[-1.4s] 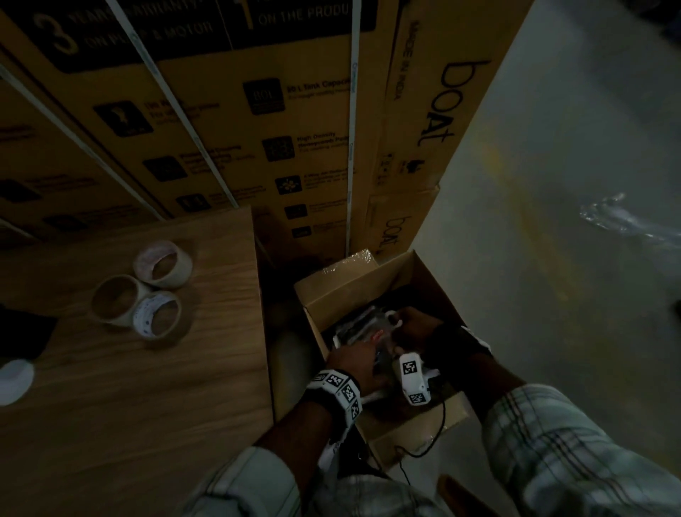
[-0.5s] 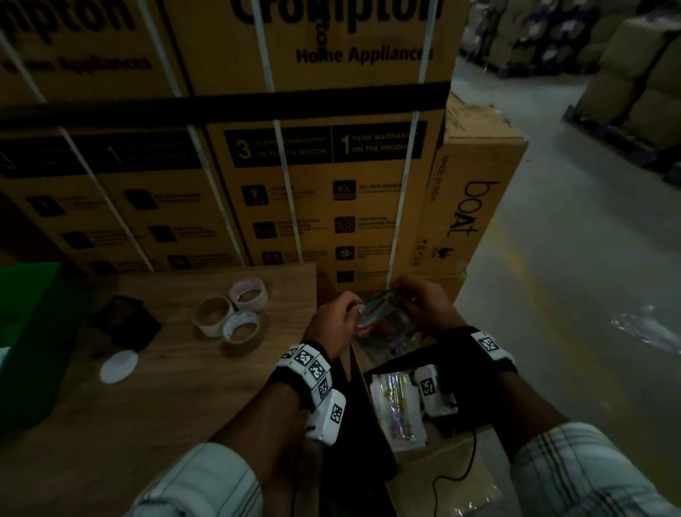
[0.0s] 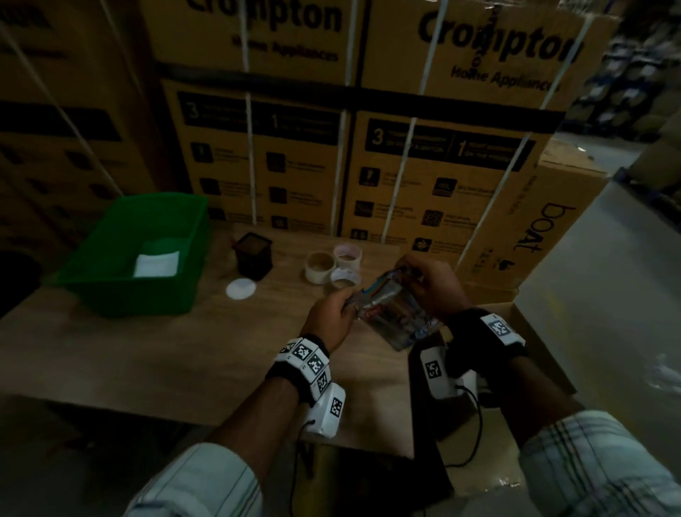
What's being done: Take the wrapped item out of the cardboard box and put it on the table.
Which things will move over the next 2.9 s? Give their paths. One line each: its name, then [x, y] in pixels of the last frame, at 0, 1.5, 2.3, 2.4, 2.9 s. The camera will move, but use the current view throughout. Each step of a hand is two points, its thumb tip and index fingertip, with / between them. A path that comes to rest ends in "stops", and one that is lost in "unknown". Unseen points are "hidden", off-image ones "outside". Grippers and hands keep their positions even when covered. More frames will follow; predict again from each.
shiny plastic pack of colored pens: [392, 309] [137, 342] [136, 358] stops
left hand: [354, 303]/[360, 289] [115, 306]/[116, 303] [127, 353]/[144, 345] [126, 351]/[144, 346] [132, 337]/[148, 338]
right hand: [399, 273]/[397, 275] [169, 314]/[175, 306] [173, 329]/[183, 312] [171, 339]/[172, 328] [184, 342]/[184, 334]

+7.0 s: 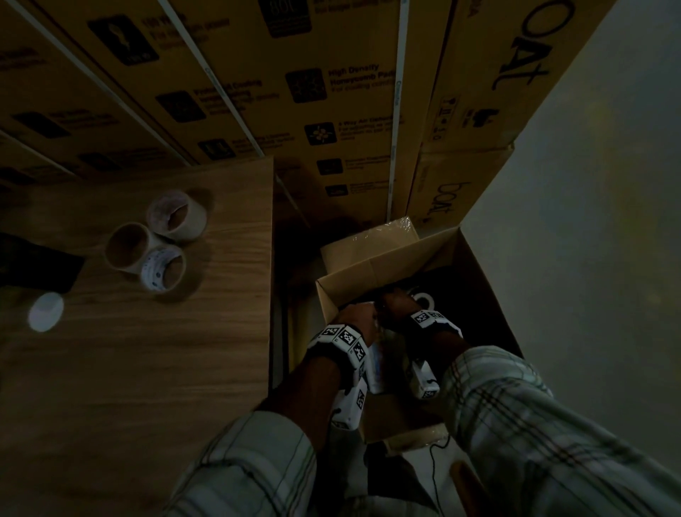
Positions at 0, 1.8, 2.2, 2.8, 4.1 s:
slim yellow wrapped packet: [378, 360] hidden hidden [373, 342] [367, 310]
left hand: [370, 318]/[371, 315] [364, 304]/[374, 303] [367, 304]/[379, 304] [366, 299]/[375, 297] [367, 298]/[362, 311]

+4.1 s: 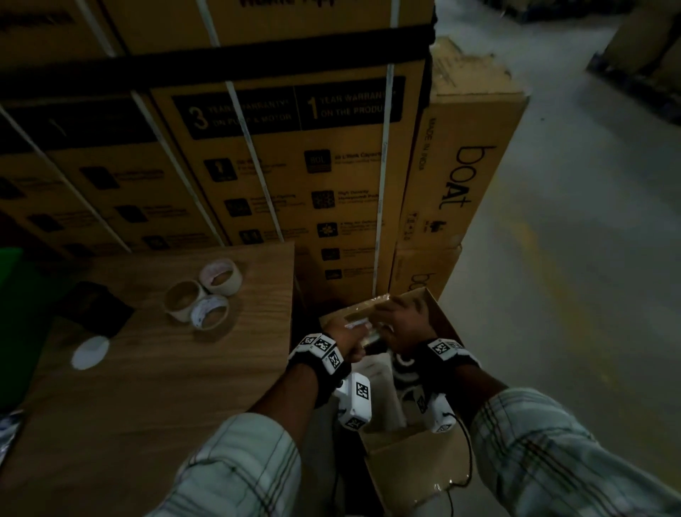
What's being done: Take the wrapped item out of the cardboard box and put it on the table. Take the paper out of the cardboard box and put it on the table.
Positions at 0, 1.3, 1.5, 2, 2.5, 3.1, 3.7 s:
slim yellow wrapped packet: [367, 335] [52, 422] [50, 423] [27, 417] [56, 443] [55, 448] [44, 434]
left hand: [367, 327]/[364, 335] outside outside outside outside outside outside/[19, 468]
right hand: [378, 328]/[371, 316] outside outside outside outside outside [17, 502]/[42, 483]

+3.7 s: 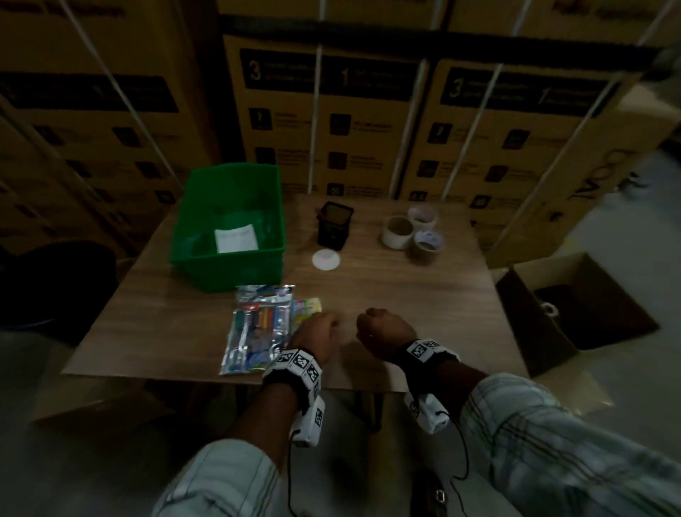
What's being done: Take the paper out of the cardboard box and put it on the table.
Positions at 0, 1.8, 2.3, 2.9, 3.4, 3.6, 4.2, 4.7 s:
stack of white paper slips: hidden hidden hidden [564, 308] [596, 271] [597, 260] [604, 271] [528, 274]
left hand: [333, 327]/[338, 318] [549, 296]/[546, 298] [543, 298]/[537, 300] [546, 289]/[535, 277] [578, 274]/[565, 264] [581, 262]/[568, 263] [565, 259]/[536, 247] [503, 270]/[476, 261]
right hand: [359, 335]/[365, 329] [553, 301]/[549, 304] [538, 313]/[527, 299] [562, 299]/[552, 294] [609, 262]/[609, 246] [605, 267]/[607, 252] [617, 318]/[623, 234] [538, 319]/[519, 264]

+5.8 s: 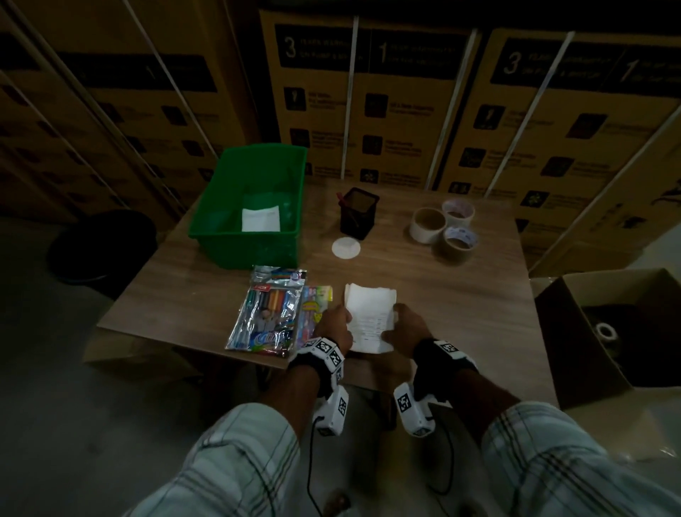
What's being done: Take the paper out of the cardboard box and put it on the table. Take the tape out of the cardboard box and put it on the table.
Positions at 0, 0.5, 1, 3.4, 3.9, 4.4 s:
narrow white tape roll: [606, 333] [606, 333] [606, 333] hidden [575, 327] [568, 348]
left hand: [345, 332]/[347, 317] [351, 334]/[351, 320] [515, 358]/[511, 334] unknown
right hand: [383, 336]/[394, 310] [382, 338]/[394, 315] [561, 380]/[561, 350] [621, 311]/[608, 301] unknown

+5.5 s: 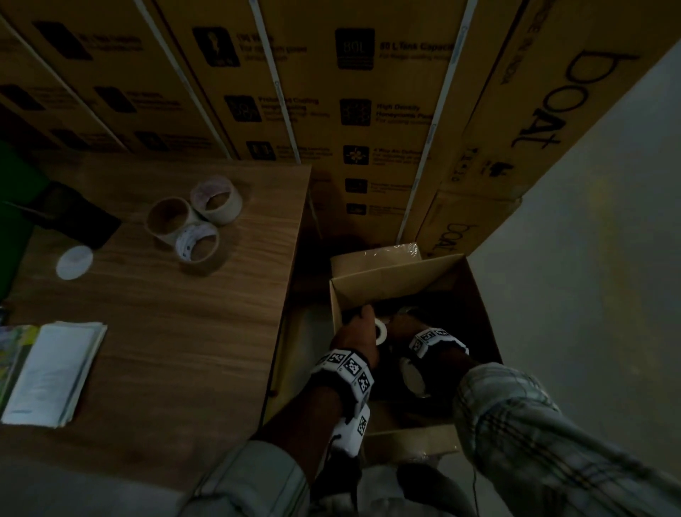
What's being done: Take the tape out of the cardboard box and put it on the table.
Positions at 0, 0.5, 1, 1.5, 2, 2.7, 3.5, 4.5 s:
narrow white tape roll: [379, 332] [362, 343] [299, 380] [111, 395] [77, 363] [91, 344] [87, 352] [87, 352]
wide clear tape roll: hidden [394, 336] [369, 350] [210, 373] [151, 358] [177, 350] [170, 347] [170, 347]
left hand: [374, 345]/[369, 317] [365, 358]/[353, 327] [319, 400]/[291, 364] [126, 417]/[93, 385] [81, 384]/[64, 349] [85, 367]/[73, 318] [189, 378]/[200, 365] unknown
right hand: [379, 327]/[386, 312] [402, 333]/[412, 329] [376, 389]/[377, 350] [204, 402]/[227, 375] [129, 399]/[160, 360] [154, 389]/[177, 361] [253, 389]/[273, 357] [423, 318]/[421, 317]

